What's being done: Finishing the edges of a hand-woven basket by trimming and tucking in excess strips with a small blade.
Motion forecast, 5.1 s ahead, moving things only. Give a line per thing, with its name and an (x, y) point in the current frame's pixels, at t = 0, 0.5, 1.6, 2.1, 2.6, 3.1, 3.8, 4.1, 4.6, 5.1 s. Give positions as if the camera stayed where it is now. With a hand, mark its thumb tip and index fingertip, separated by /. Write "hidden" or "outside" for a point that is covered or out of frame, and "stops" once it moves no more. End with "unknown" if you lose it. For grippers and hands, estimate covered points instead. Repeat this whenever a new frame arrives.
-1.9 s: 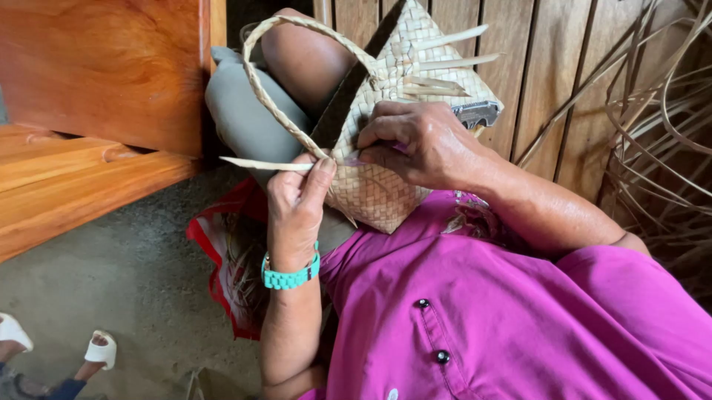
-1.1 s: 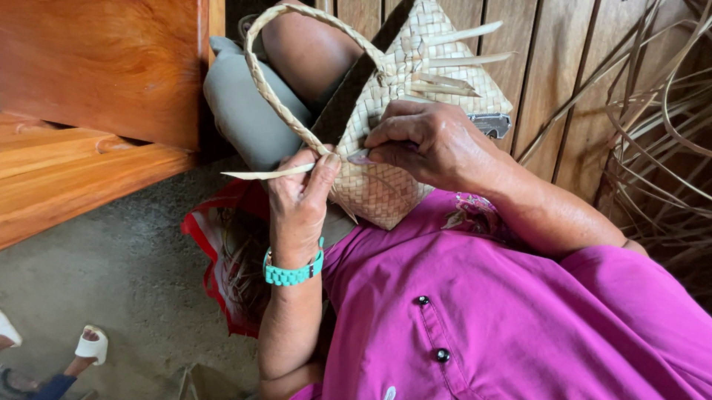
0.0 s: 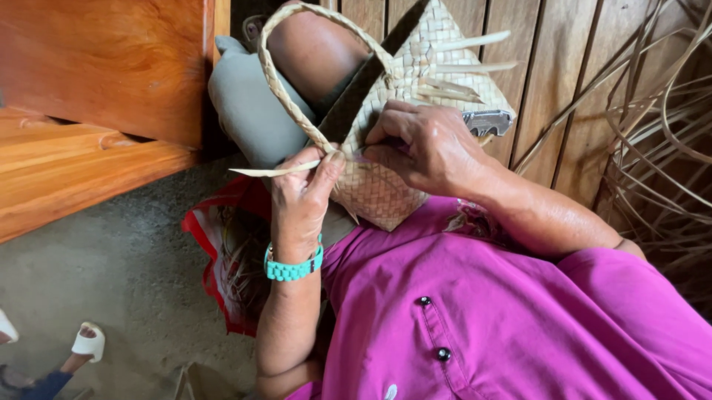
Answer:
metal folding knife: (478, 123) (473, 118) (468, 122) (466, 127) (465, 125) (462, 124) (464, 122) (471, 123) (474, 131) (460, 143)
left hand: (341, 158)/(341, 163) (342, 159)/(342, 167) (333, 180)/(331, 182) (337, 172)/(342, 200) (354, 174)/(330, 162) (320, 172)/(313, 180) (325, 169)/(318, 176) (326, 162)/(320, 171) (335, 158)/(322, 163) (346, 151)/(333, 157)
right hand: (370, 157)/(374, 144) (365, 159)/(372, 148) (363, 161)/(369, 150) (352, 166)/(337, 147) (348, 164)/(337, 156) (360, 170)/(368, 153) (356, 171)/(358, 155) (362, 167)/(357, 149) (375, 179)/(377, 150) (358, 168)/(364, 148)

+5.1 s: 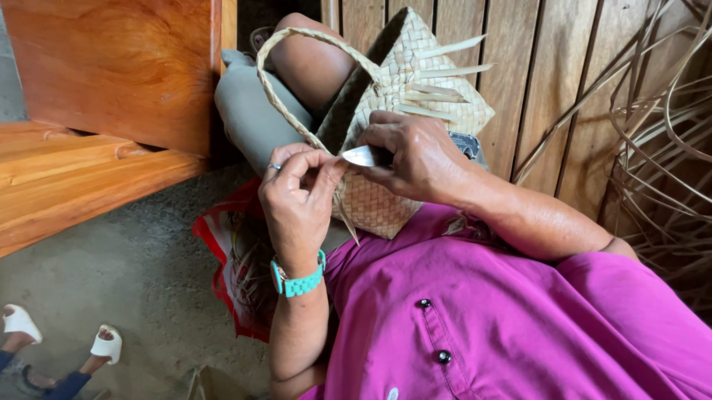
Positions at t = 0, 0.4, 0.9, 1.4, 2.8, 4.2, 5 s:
woven palm-leaf basket with braided handle: (384, 104) (379, 122) (381, 126) (380, 127) (379, 120) (378, 114) (377, 114)
metal folding knife: (458, 146) (415, 137) (436, 140) (429, 135) (401, 172) (479, 141) (468, 133)
left hand: (345, 156)/(333, 162) (303, 156)/(299, 155) (332, 170)/(331, 147) (341, 179)/(337, 170) (336, 178)/(334, 170) (344, 189)/(333, 166) (340, 183)/(337, 165)
right hand: (358, 172)/(364, 153) (398, 145)/(406, 139) (421, 151)/(421, 144) (422, 141)/(417, 133) (370, 173)/(384, 162) (364, 174)/(369, 160) (360, 173)/(363, 163)

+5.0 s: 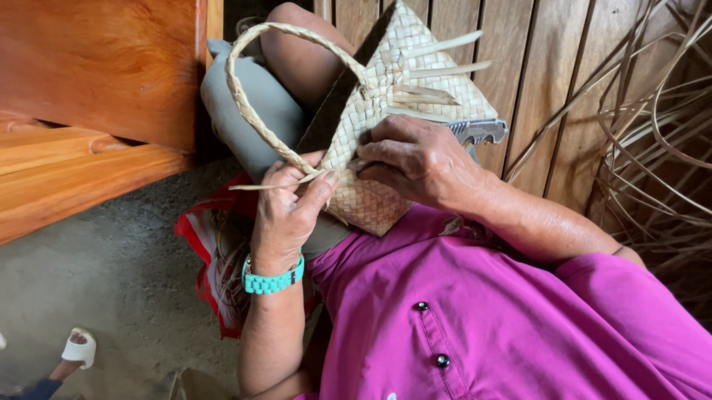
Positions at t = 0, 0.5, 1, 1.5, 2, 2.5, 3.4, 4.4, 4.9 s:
metal folding knife: (469, 131) (468, 135) (463, 119) (459, 117) (463, 111) (460, 115) (468, 118) (464, 123) (462, 126)
left hand: (335, 180)/(331, 161) (337, 180)/(331, 160) (338, 182)/(331, 160) (339, 178)/(339, 167) (350, 172)/(311, 149) (332, 175)/(329, 171) (362, 181)/(334, 171) (313, 187)/(324, 186) (329, 168)/(330, 175)
right hand: (358, 170)/(361, 159) (362, 172)/(360, 161) (362, 171)/(363, 154) (364, 175)/(365, 160) (366, 169)/(370, 157) (367, 169)/(370, 153) (354, 170)/(349, 164) (357, 169)/(343, 166) (357, 176)/(341, 167)

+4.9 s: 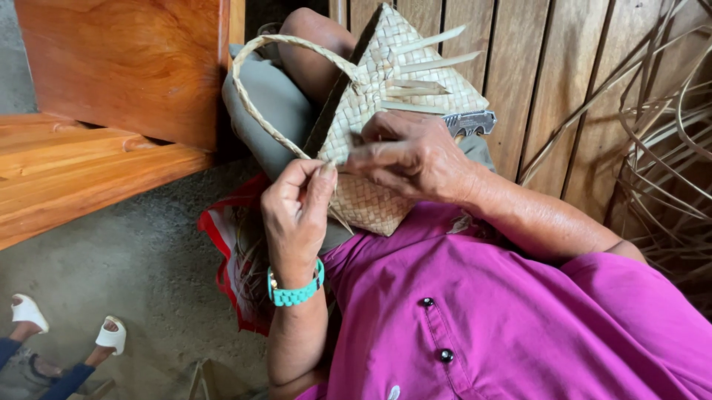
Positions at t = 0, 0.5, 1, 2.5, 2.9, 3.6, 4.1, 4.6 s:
woven palm-leaf basket with braided handle: (376, 103) (380, 107) (371, 99) (373, 95) (376, 94) stops
metal folding knife: (462, 124) (458, 127) (463, 118) (453, 116) (455, 116) (458, 116) (457, 103) (458, 104)
left hand: (332, 169)/(334, 176) (341, 169)/(330, 168) (322, 167)/(318, 168) (326, 170)/(325, 178) (326, 167)/(327, 175) (327, 162)/(331, 167) stops
right hand: (358, 176)/(343, 168) (345, 171)/(343, 163) (353, 149)/(364, 146) (358, 167)/(361, 148) (358, 169)/(362, 148) (357, 166)/(362, 149) (360, 160)/(364, 146) (361, 163)/(368, 146)

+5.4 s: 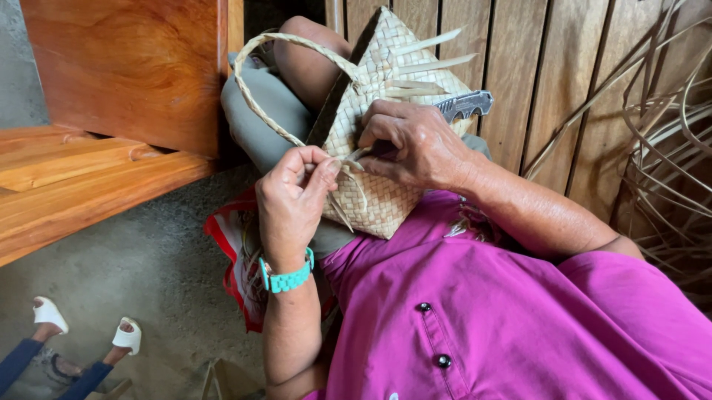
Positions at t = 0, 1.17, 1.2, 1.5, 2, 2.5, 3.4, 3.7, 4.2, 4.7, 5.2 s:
woven palm-leaf basket with braided handle: (374, 93) (381, 119) (381, 119) (381, 117) (381, 118) (383, 118) (382, 120) (388, 124) (394, 117) (395, 113) (402, 108)
metal folding knife: (455, 108) (446, 141) (446, 141) (447, 140) (446, 142) (448, 142) (449, 142) (455, 159) (482, 143) (488, 111) (494, 123)
left hand: (336, 161)/(333, 164) (322, 162)/(324, 164) (321, 162)/(323, 164) (323, 158)/(318, 158) (335, 161)/(330, 149) (327, 159)/(321, 159) (316, 156)/(312, 158) (339, 169)/(336, 168) (345, 180)/(317, 147) (356, 182)/(333, 137) (363, 182)/(358, 143)
right hand: (359, 164)/(368, 148) (359, 190)/(329, 176) (359, 190)/(329, 176) (359, 188)/(335, 176) (353, 190)/(341, 182) (355, 187)/(341, 180) (358, 190)/(341, 182) (361, 210)/(337, 195) (366, 185)/(373, 170) (371, 182)/(379, 173) (377, 177)/(385, 165)

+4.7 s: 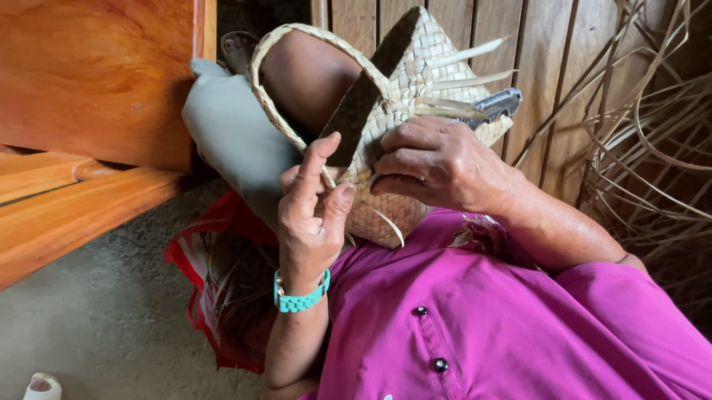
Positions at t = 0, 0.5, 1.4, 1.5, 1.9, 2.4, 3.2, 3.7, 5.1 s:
woven palm-leaf basket with braided handle: (395, 111) (398, 107) (391, 110) (389, 109) (388, 111) (388, 114) (389, 113) (383, 111) (381, 115)
metal folding knife: (487, 110) (490, 122) (474, 119) (472, 118) (478, 143) (477, 129) (480, 135) (466, 122) (461, 127)
left hand: (354, 182)/(331, 135) (355, 184)/(353, 143) (356, 182)/(354, 144) (357, 183)/(354, 144) (345, 180)/(350, 146) (354, 181)/(349, 146) (341, 181)/(348, 145) (349, 178)/(359, 144) (355, 194)/(352, 155)

